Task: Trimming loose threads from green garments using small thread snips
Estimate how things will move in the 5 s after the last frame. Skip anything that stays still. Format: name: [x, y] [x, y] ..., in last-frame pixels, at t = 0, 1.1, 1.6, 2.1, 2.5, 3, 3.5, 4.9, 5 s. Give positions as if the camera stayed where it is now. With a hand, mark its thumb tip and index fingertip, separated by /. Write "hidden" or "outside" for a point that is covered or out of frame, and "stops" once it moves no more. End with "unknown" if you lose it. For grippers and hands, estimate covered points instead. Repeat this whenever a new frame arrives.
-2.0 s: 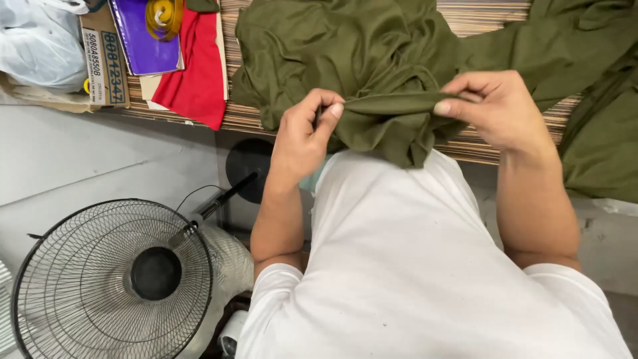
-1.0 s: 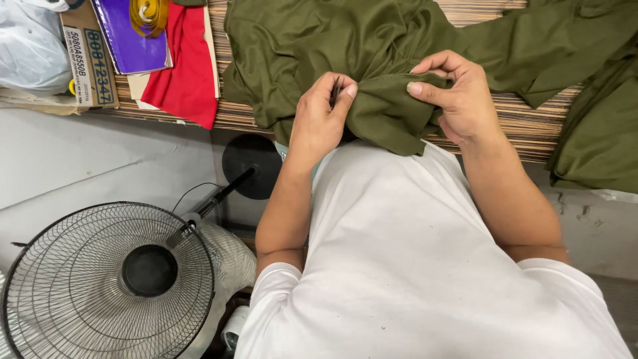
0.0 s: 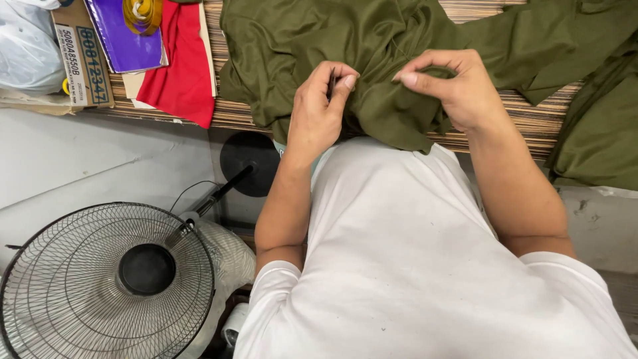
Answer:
olive green shirt: [341, 62] [344, 64] [342, 73] [347, 61] [377, 48] [368, 54] [359, 56] [358, 61] [357, 62]
blue-handled thread snips: [330, 88] [320, 103] [325, 105] [321, 85] [303, 102] [348, 111] [401, 122] stops
left hand: [348, 79]/[353, 82] [345, 97]/[337, 100] [360, 108]/[352, 98] [345, 81]/[336, 92] [321, 91]/[321, 95] [366, 108]/[352, 62] [407, 131]/[402, 92] stops
right hand: [400, 77]/[401, 76] [458, 45]/[466, 38] [442, 108]/[430, 99] [413, 98]/[407, 90] [419, 95]/[412, 91] [408, 88]/[401, 79] [425, 98]/[410, 91] [418, 106]/[404, 102] [415, 109]/[401, 108]

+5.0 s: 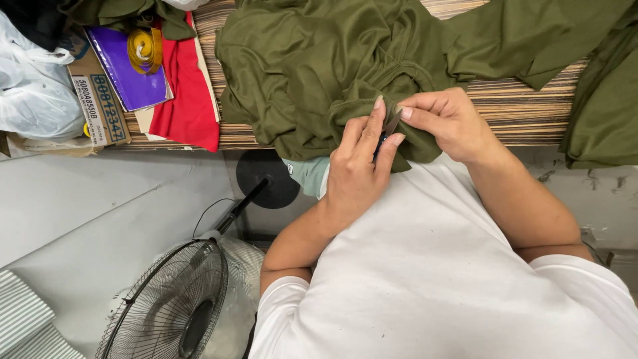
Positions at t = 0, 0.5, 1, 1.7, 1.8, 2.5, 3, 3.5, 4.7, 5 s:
blue-handled thread snips: [386, 131] [382, 134] [365, 132] [355, 123] [355, 123] [322, 125] [362, 116] [325, 121] [368, 133] [367, 155]
left hand: [396, 136]/[378, 102] [392, 138]/[374, 104] [376, 133]/[359, 102] [366, 126]/[357, 97] [365, 124]/[357, 97] [348, 112]/[348, 90] [378, 109]/[376, 112] [348, 109]/[356, 124] [344, 134]/[359, 126] [344, 153]/[357, 148]
right hand: [402, 111]/[388, 111] [404, 116]/[395, 118] [390, 115]/[388, 110] [387, 110]/[385, 112] [392, 110]/[391, 106] [406, 104]/[403, 108] [393, 111]/[392, 111] [418, 122]/[425, 122] [410, 122]/[404, 122] [404, 151]/[404, 136]

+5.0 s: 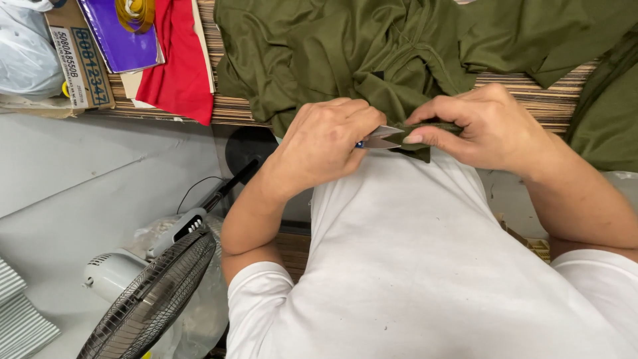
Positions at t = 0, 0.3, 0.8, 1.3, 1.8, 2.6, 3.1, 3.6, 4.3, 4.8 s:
olive green shirt: [341, 52] [340, 53] [338, 53] [339, 46] [338, 44] [385, 27] [412, 26] [408, 31] [399, 37] [391, 21]
blue-handled thread snips: [375, 140] [349, 137] [319, 104] [333, 103] [352, 106] [392, 108] [391, 105] [368, 109] [376, 101] [397, 60]
left hand: [350, 136]/[365, 131] [327, 137]/[356, 124] [333, 80]/[346, 102] [353, 75]/[369, 88] [374, 85]/[383, 90] [400, 106]/[404, 99] [396, 98]/[403, 94] [396, 111]/[363, 112] [403, 97]/[370, 105] [434, 69]/[417, 73]
right hand: [413, 138]/[413, 123] [437, 113]/[445, 114] [418, 114]/[419, 111] [405, 120]/[402, 121] [430, 108]/[439, 110] [422, 99]/[427, 95] [430, 112]/[426, 93] [424, 105]/[435, 103] [415, 114]/[418, 112] [440, 88]/[443, 88]

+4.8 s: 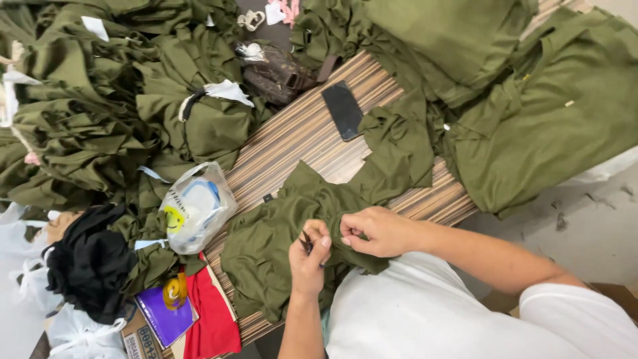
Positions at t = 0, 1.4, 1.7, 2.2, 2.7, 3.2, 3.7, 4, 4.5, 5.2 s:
olive green shirt: [294, 229] [326, 214] [316, 215] [294, 226] [286, 236] [289, 236] [322, 222] [317, 219] [304, 227] [311, 233]
blue-handled thread snips: [307, 244] [299, 237] [288, 239] [289, 251] [292, 264] [291, 255] [291, 245] [288, 249] [309, 279] [298, 282]
left hand: [327, 237]/[326, 242] [329, 226]/[305, 240] [316, 226]/[294, 242] [316, 238]/[297, 257] [321, 248]/[302, 269] [333, 243]/[311, 262] [317, 231]/[291, 247] [315, 234]/[291, 252] [338, 261]/[317, 282] [322, 262]/[302, 284]
right hand: [347, 240]/[350, 238] [374, 214]/[373, 221] [370, 217]/[360, 213] [334, 239]/[334, 239] [352, 243]/[361, 238] [342, 251]/[346, 248] [347, 248]/[362, 235] [350, 234]/[347, 230] [350, 223]/[338, 219] [352, 243]/[338, 243]

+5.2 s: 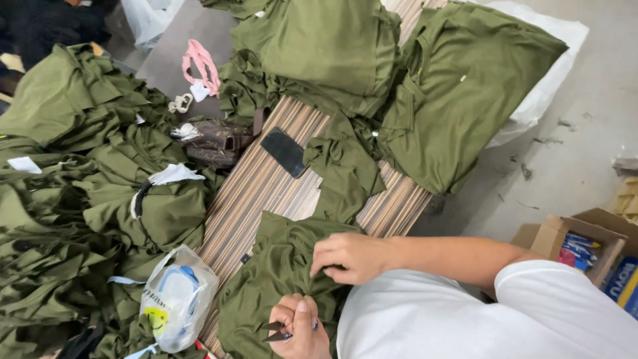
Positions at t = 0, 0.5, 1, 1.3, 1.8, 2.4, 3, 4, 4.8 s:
olive green shirt: [284, 277] [283, 277] [283, 276] [283, 278] [275, 286] [266, 304] [259, 314] [266, 313] [261, 310]
blue-handled thread snips: [286, 331] [274, 338] [268, 341] [272, 337] [292, 328] [281, 328] [288, 307] [325, 284] [283, 283]
left hand: [303, 302]/[291, 331] [290, 307]/[282, 341] [281, 311]/[277, 341] [281, 310]/[279, 339] [310, 298]/[301, 329] [283, 301]/[289, 329] [262, 296]/[287, 300] [332, 285]/[320, 296] [281, 276]/[280, 297]
right hand: [326, 271]/[314, 276] [327, 279]/[338, 270] [337, 266]/[339, 256] [344, 252]/[334, 251] [324, 293]/[310, 281] [326, 272]/[330, 274] [317, 277]/[317, 279] [333, 281]/[331, 277] [316, 252]/[315, 259]

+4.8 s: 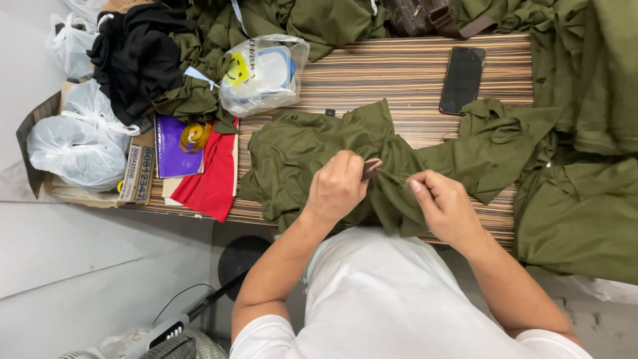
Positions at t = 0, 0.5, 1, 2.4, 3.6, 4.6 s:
blue-handled thread snips: [370, 170] [355, 157] [348, 168] [343, 173] [339, 179] hidden
left hand: [375, 164]/[355, 175] [362, 152]/[347, 166] [352, 162]/[352, 174] [352, 161]/[340, 179] [360, 173]/[340, 182] [296, 175]/[286, 148]
right hand: [416, 183]/[407, 185] [421, 192]/[414, 179] [430, 172]/[412, 155] [414, 192]/[405, 180] [400, 182]/[400, 181] [404, 175]/[408, 178]

